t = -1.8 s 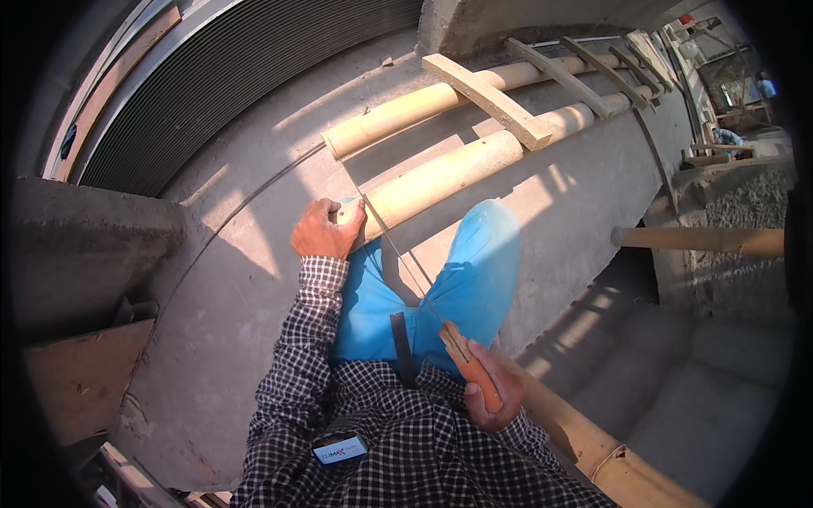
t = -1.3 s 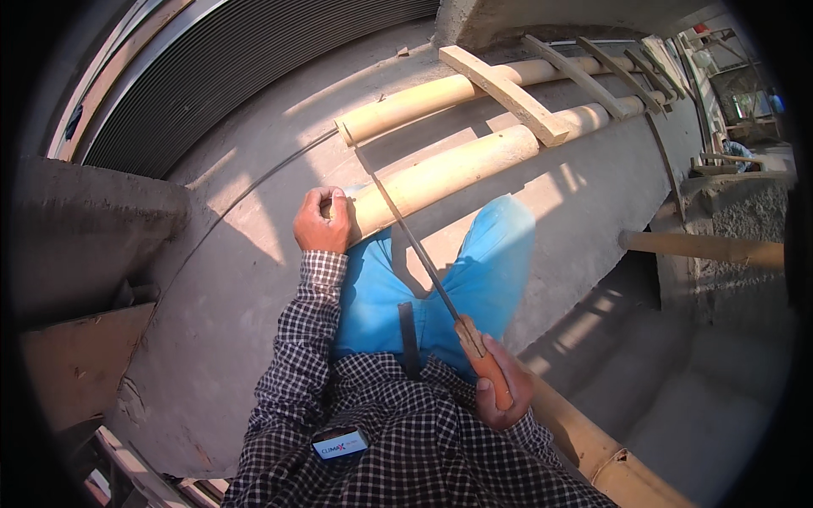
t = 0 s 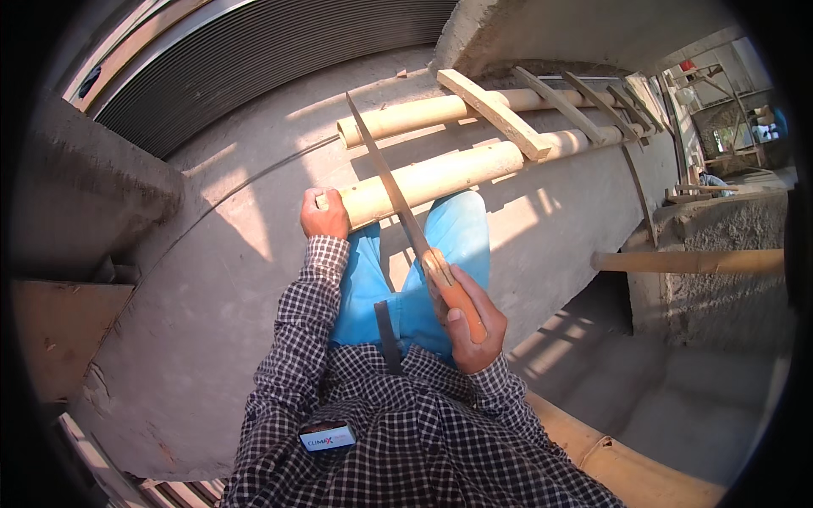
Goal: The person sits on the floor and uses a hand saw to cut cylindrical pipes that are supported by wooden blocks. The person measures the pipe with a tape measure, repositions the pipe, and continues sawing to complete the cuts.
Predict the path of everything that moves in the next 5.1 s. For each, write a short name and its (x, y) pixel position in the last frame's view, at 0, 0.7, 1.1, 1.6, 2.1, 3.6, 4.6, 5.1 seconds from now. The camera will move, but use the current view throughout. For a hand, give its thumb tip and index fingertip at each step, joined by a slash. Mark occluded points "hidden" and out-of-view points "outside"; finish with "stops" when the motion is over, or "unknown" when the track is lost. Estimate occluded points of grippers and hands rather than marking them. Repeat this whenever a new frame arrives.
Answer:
hand saw with orange wooden handle: (417, 237) (417, 241) (396, 207) (396, 189) (389, 189) (427, 274) (418, 266) (431, 281)
bamboo pole ladder with wooden rungs: (499, 116) (492, 114) (496, 119) (496, 118) (493, 120) (490, 118) (479, 116) (482, 115)
right hand: (456, 309)/(461, 270) (465, 316)/(468, 278) (424, 265)/(430, 227) (428, 251)/(434, 217) (417, 245)/(425, 211) (475, 360)/(480, 317) (464, 340)/(466, 299) (477, 351)/(478, 311)

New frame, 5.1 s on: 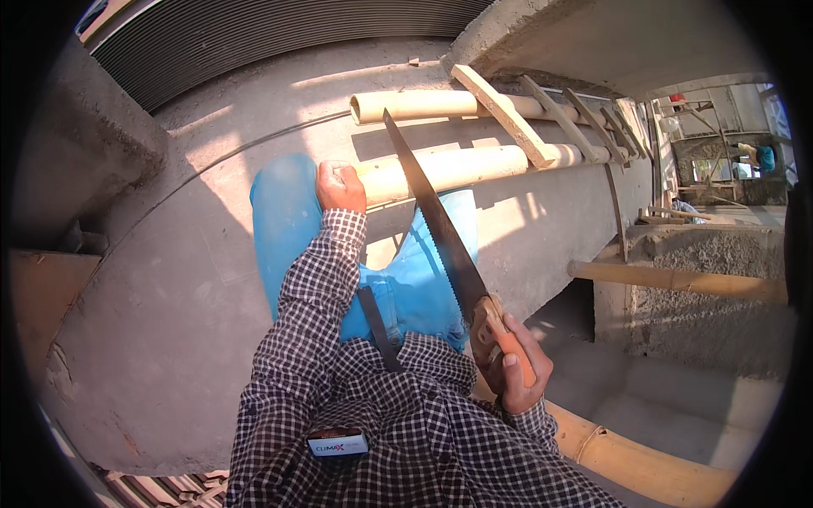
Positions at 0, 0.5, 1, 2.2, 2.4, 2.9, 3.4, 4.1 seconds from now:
hand saw with orange wooden handle: (460, 267) (452, 257) (454, 256) (413, 153) (412, 149) (415, 166) (419, 169) (421, 192)
right hand: (506, 337)/(502, 299) (501, 330)/(496, 293) (502, 328)/(493, 295) (434, 188)/(435, 163) (439, 189)/(439, 165) (446, 233)/(440, 209) (453, 225)/(448, 202) (465, 256)/(458, 231)

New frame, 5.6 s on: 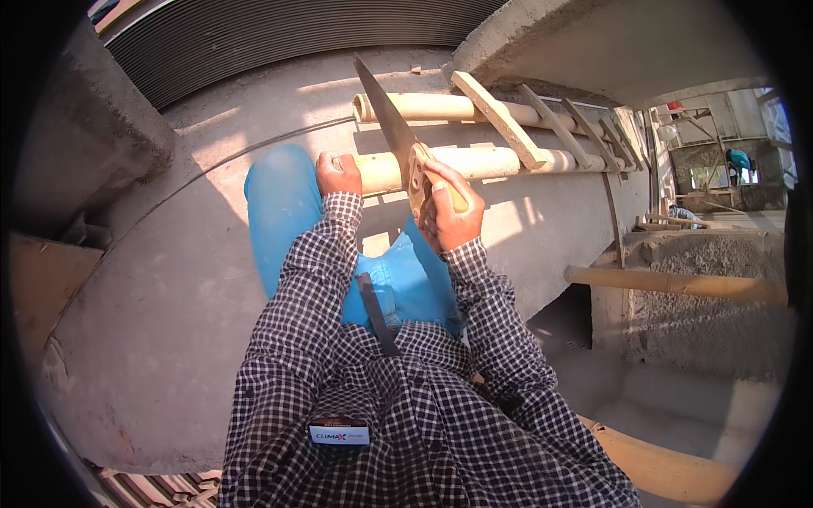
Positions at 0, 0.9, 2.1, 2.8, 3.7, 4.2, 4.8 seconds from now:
hand saw with orange wooden handle: (406, 152) (433, 189) (481, 233) (483, 242) (485, 246) (463, 252) (428, 206)
bamboo pole ladder with wooden rungs: (502, 121) (506, 121) (508, 129) (504, 135) (508, 137) (513, 139) (505, 136)
left hand: (344, 156)/(340, 159) (358, 157)/(353, 160) (356, 174)/(350, 176) (331, 173)/(330, 181) (326, 178)/(329, 183) (332, 188)/(339, 198) (331, 192)/(334, 203)
right hand: (444, 198)/(436, 180) (478, 233)/(469, 214) (528, 312)/(519, 291) (518, 316)/(512, 285) (540, 318)/(526, 292) (508, 320)/(504, 294) (465, 263)/(461, 245)

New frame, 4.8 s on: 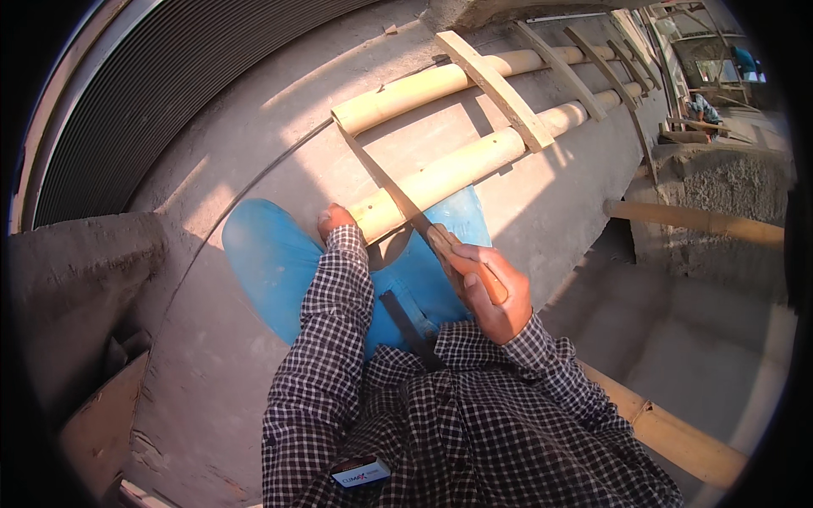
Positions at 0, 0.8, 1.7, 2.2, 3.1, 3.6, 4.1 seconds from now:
hand saw with orange wooden handle: (420, 225) (438, 239) (400, 196) (403, 193) (511, 220) (509, 217) (506, 229)
bamboo pole ladder with wooden rungs: (498, 91) (497, 96) (499, 94) (499, 94) (506, 104) (511, 104) (504, 99)
left hand: (336, 205)/(343, 213) (332, 203)/(339, 210) (334, 200)/(342, 206) (338, 203)/(344, 209) (367, 220)/(336, 204) (374, 241)/(352, 198) (382, 240)/(356, 200)
right hand: (473, 280)/(466, 257) (507, 305)/(500, 276) (454, 236)/(443, 214) (458, 237)/(447, 216) (559, 291)/(550, 274) (557, 284)/(550, 268) (529, 298)/(544, 267)

